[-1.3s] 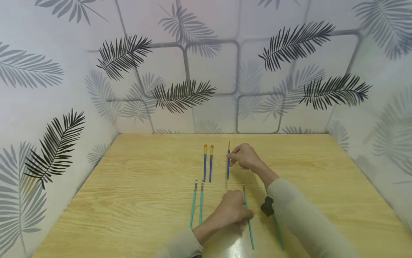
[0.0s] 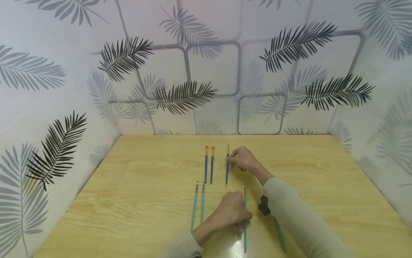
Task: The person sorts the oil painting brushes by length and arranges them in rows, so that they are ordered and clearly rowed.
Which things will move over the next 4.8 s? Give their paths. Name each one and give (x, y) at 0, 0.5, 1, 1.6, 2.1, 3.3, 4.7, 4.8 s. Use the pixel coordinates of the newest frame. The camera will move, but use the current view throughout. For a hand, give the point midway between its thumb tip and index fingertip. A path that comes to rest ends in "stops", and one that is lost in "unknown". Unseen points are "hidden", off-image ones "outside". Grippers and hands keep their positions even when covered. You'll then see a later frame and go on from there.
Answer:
long teal paintbrush: (245, 218) (242, 221) (238, 222) (235, 222) (233, 222) (227, 218) (218, 213) (218, 213)
left hand: (242, 211) (239, 213) (236, 214) (234, 215) (233, 215) (227, 208) (219, 198) (219, 198)
right hand: (226, 157) (225, 158) (226, 161) (224, 162) (223, 162) (232, 153) (252, 170) (254, 171)

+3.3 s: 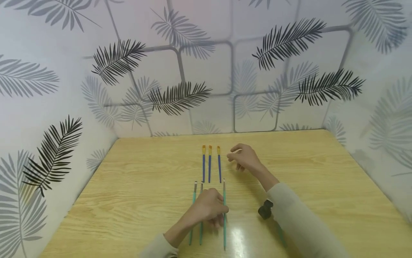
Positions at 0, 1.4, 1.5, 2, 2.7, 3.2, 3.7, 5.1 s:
long teal paintbrush: (225, 215) (216, 211) (216, 211) (214, 212) (213, 214) (212, 214) (213, 214) (208, 214)
long teal paintbrush: (277, 221) (277, 221) (277, 221) (277, 221) (277, 221) (274, 214) (272, 214) (235, 208)
left hand: (225, 206) (216, 196) (216, 197) (214, 197) (214, 198) (214, 199) (214, 200) (209, 199)
right hand: (229, 152) (248, 167) (250, 169) (263, 180) (268, 197) (270, 202) (269, 199) (237, 195)

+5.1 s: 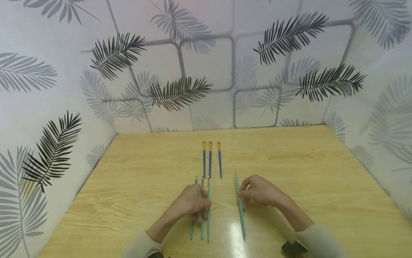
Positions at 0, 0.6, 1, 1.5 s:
long teal paintbrush: (240, 204) (231, 204) (226, 207) (224, 209)
right hand: (238, 191) (229, 193) (224, 195) (223, 198)

